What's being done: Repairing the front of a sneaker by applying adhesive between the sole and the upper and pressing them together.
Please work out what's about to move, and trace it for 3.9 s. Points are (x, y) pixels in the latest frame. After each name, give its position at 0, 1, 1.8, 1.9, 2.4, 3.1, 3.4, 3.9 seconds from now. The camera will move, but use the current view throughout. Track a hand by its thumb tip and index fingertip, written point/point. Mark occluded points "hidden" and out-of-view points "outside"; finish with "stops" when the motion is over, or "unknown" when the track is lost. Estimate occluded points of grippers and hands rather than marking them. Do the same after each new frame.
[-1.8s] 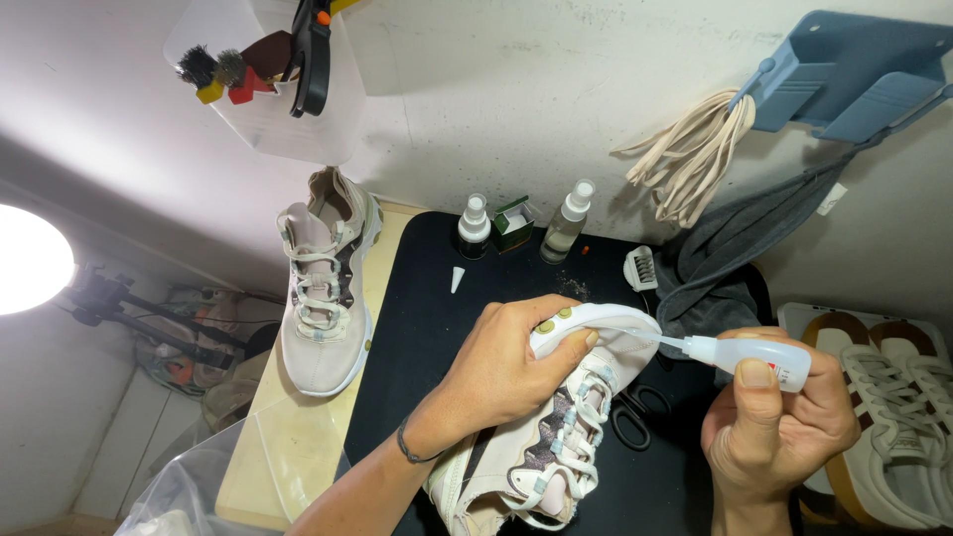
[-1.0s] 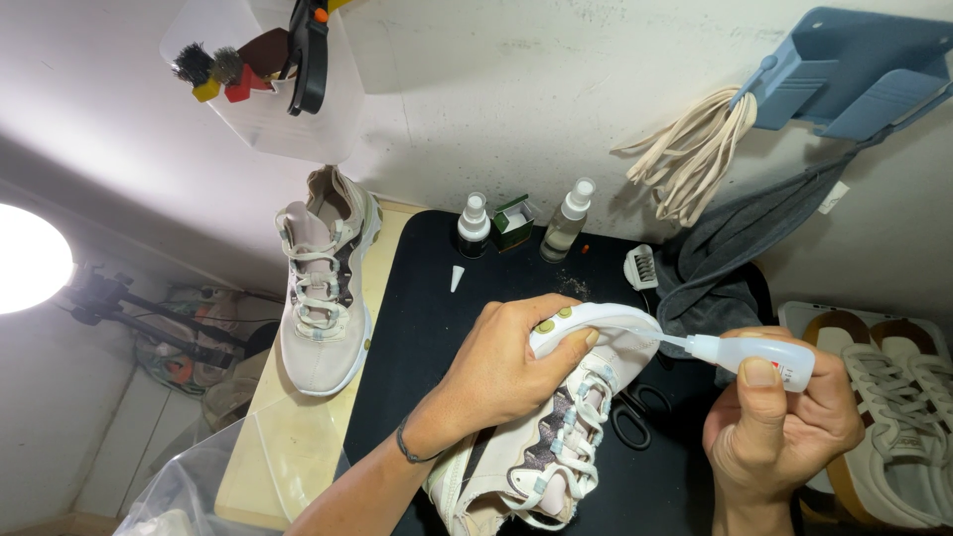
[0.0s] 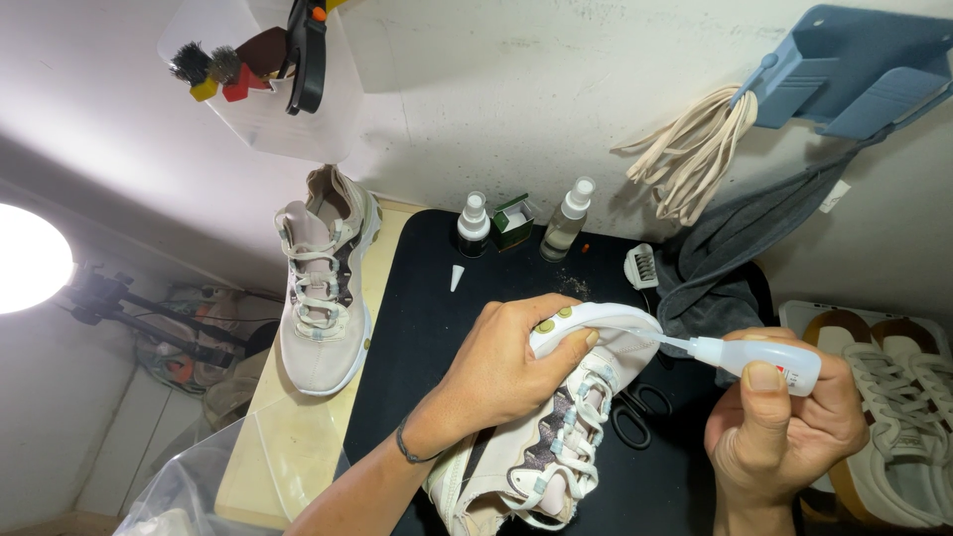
white glue bottle with thin nozzle: (759, 362) (759, 362) (757, 361) (757, 361) (756, 360) (798, 341) (791, 325) (763, 327)
right hand: (761, 366)/(765, 370) (758, 367)/(763, 367) (756, 366)/(760, 367) (757, 367)/(758, 366) (755, 368)/(760, 366) (811, 347)/(782, 339) (811, 331)/(777, 322) (772, 338)/(751, 315)

